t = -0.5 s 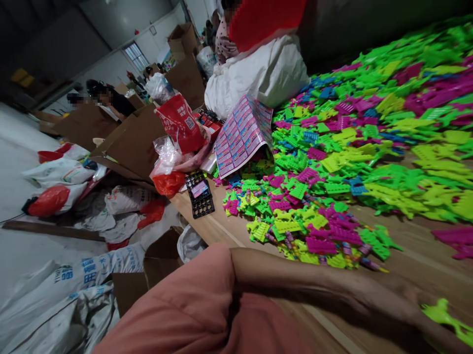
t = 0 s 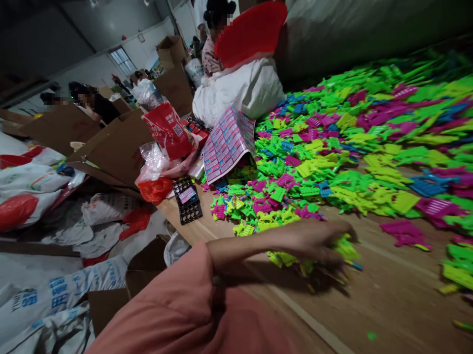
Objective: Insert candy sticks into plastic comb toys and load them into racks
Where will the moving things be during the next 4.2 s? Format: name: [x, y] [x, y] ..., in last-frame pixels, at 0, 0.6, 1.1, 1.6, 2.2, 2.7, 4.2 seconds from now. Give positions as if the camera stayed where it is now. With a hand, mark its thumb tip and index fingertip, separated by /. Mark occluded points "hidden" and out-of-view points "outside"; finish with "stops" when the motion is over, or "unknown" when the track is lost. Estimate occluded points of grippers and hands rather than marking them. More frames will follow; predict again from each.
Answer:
green plastic comb toy: hidden hidden hidden outside outside [429, 289] [412, 301]
wrapped candy stick: hidden outside outside outside outside outside [434, 332]
left hand: [372, 292]/[366, 263] [391, 241]/[402, 237] [472, 272]/outside [449, 266]/[465, 256] [467, 287]/[444, 275] [470, 324]/[424, 280] outside/[421, 307]

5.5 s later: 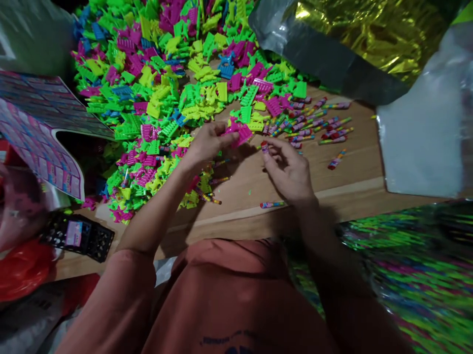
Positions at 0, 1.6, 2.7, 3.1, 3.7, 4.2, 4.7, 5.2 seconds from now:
pink plastic comb toy: [239, 132] [238, 167] hidden hidden hidden hidden hidden hidden
wrapped candy stick: [268, 148] [254, 173] hidden hidden hidden hidden hidden hidden
green plastic comb toy: [243, 114] [243, 114] [248, 131] [249, 136] [243, 159] [243, 161] [242, 163] [244, 169]
wrapped candy stick: hidden [289, 156] [271, 149] [267, 148] [262, 163] [260, 166] [256, 168] [265, 172]
left hand: [248, 133]/[233, 136] [263, 167]/[243, 170] [237, 127]/[245, 120] [260, 144]/[244, 138] [265, 164]/[250, 155] [264, 162]/[248, 159] [266, 169]/[247, 163] [258, 169]/[250, 169]
right hand: [263, 156]/[260, 140] [257, 173]/[244, 170] [264, 157]/[264, 153] [261, 152]/[256, 140] [259, 161]/[252, 157] [261, 166]/[253, 164] [260, 168]/[248, 167] [264, 174]/[259, 167]

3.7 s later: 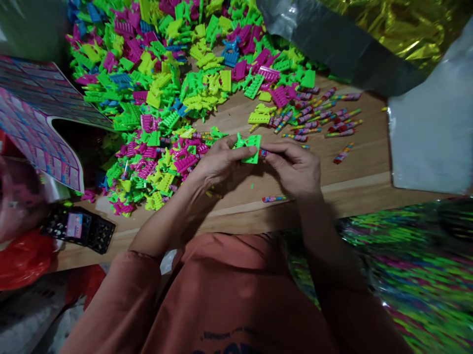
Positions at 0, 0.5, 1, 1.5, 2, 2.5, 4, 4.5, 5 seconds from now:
green plastic comb toy: [249, 148] [248, 150] [246, 152] [247, 159] [252, 165] [246, 162] hidden hidden hidden
wrapped candy stick: [267, 154] [264, 157] [260, 160] [269, 163] [268, 170] [259, 168] hidden hidden hidden
yellow plastic comb toy: [260, 116] [260, 116] [260, 116] [260, 116] [260, 116] [260, 116] [259, 133] [256, 148] [251, 154]
wrapped candy stick: [296, 138] [296, 138] [296, 138] [296, 138] [296, 138] [296, 138] [281, 145] [278, 155] [270, 159]
left hand: [271, 154]/[255, 146] [270, 152]/[252, 151] [271, 160]/[250, 154] [263, 159]/[253, 161] [274, 176]/[256, 166] [271, 166]/[250, 165] [275, 134]/[253, 123] [278, 152]/[258, 147] [275, 155]/[253, 151]
right hand: [263, 152]/[255, 148] [265, 157]/[257, 155] [264, 161]/[252, 159] [268, 165]/[262, 159] [269, 166]/[260, 167] [256, 166]/[250, 170] [276, 148]/[269, 144] [266, 157]/[265, 152] [262, 160]/[261, 162]

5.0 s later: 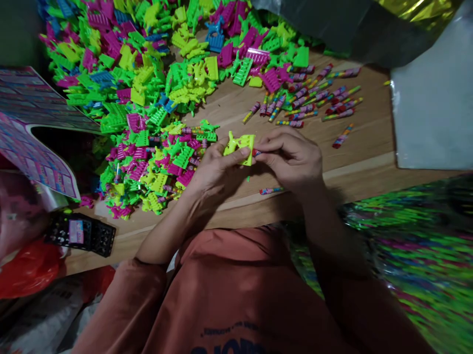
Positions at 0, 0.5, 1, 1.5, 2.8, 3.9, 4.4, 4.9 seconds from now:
yellow plastic comb toy: [240, 148] [216, 152] hidden hidden hidden hidden hidden hidden
wrapped candy stick: [259, 152] [237, 162] hidden hidden hidden hidden hidden hidden
yellow plastic comb toy: [210, 69] [210, 69] [210, 69] [224, 89] [241, 137] [218, 149] [223, 154] [228, 159]
wrapped candy stick: hidden hidden hidden [264, 132] [264, 143] [239, 164] [244, 164] [248, 163]
wrapped candy stick: hidden hidden hidden hidden hidden [263, 111] [263, 111] [258, 133]
left hand: [263, 147]/[243, 144] [240, 152]/[223, 156] [205, 85]/[203, 73] [225, 108]/[227, 90] [270, 138]/[247, 132] [236, 160]/[222, 146] [239, 101]/[241, 99] [243, 96]/[238, 86]
right hand: [254, 153]/[252, 155] [241, 162]/[237, 158] [241, 132]/[243, 130] [258, 144]/[257, 127] [254, 147]/[251, 137] [246, 164]/[237, 157] [263, 125]/[249, 132] [260, 147]/[249, 153]

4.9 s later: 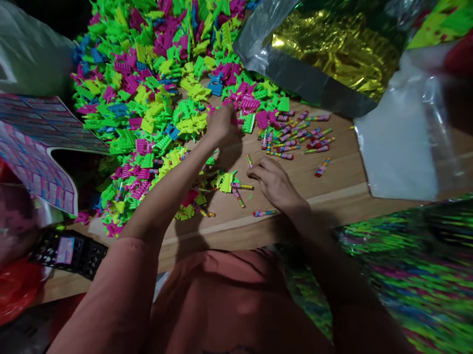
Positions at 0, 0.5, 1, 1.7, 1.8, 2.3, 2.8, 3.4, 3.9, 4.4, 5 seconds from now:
pink plastic comb toy: [232, 106] [233, 153] [234, 167] [243, 172] [244, 174] [236, 171] [240, 178] [230, 177] [190, 183] stops
wrapped candy stick: [251, 163] [251, 167] [253, 168] [256, 173] [256, 174] [255, 176] [256, 181] [244, 185] hidden hidden hidden
green plastic comb toy: [248, 123] [248, 123] [248, 123] [248, 123] [248, 123] [248, 123] [248, 123] [248, 123] [248, 123] [255, 135] [248, 168]
wrapped candy stick: hidden hidden hidden hidden hidden [282, 158] [282, 158] [282, 158] [282, 158] [277, 160] [263, 176]
left hand: [239, 129]/[235, 122] [248, 156]/[235, 148] [256, 170]/[244, 164] [248, 154]/[241, 167] [250, 166]/[241, 160] [254, 174]/[240, 164] [257, 176]/[244, 171] [247, 181]/[229, 177] [237, 134]/[234, 128] [255, 139]/[248, 131] [267, 170]/[251, 161]
right hand: [254, 173]/[244, 177] [252, 171]/[244, 170] [255, 168]/[249, 162] [258, 172]/[248, 163] [258, 173]/[248, 165] [258, 175]/[251, 168] [254, 176]/[249, 172] [248, 184]/[236, 179] [277, 162]/[275, 161] [269, 165]/[270, 153] [263, 170]/[256, 163]

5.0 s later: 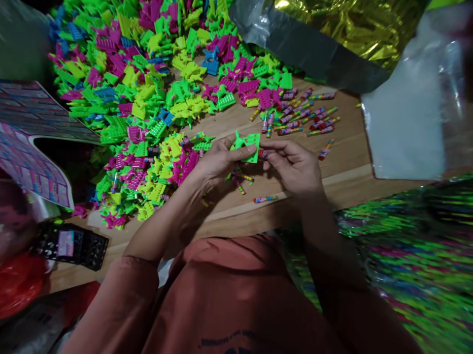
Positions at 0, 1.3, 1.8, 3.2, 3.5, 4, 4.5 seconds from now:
green plastic comb toy: [225, 100] [225, 100] [246, 117] [241, 159] [237, 159] [216, 158] [211, 164]
wrapped candy stick: hidden [282, 140] [274, 138] [257, 162] [252, 162] [236, 174] [244, 176]
left hand: [268, 151]/[251, 144] [220, 106]/[216, 96] [246, 124]/[235, 115] [268, 153]/[246, 157] [263, 153]/[242, 158] [232, 163]/[222, 154] [234, 123]/[241, 111]
right hand: [263, 153]/[256, 146] [277, 141]/[273, 141] [267, 141]/[266, 135] [256, 162]/[248, 160] [254, 162]/[243, 161] [248, 157]/[239, 155] [270, 136]/[264, 133]

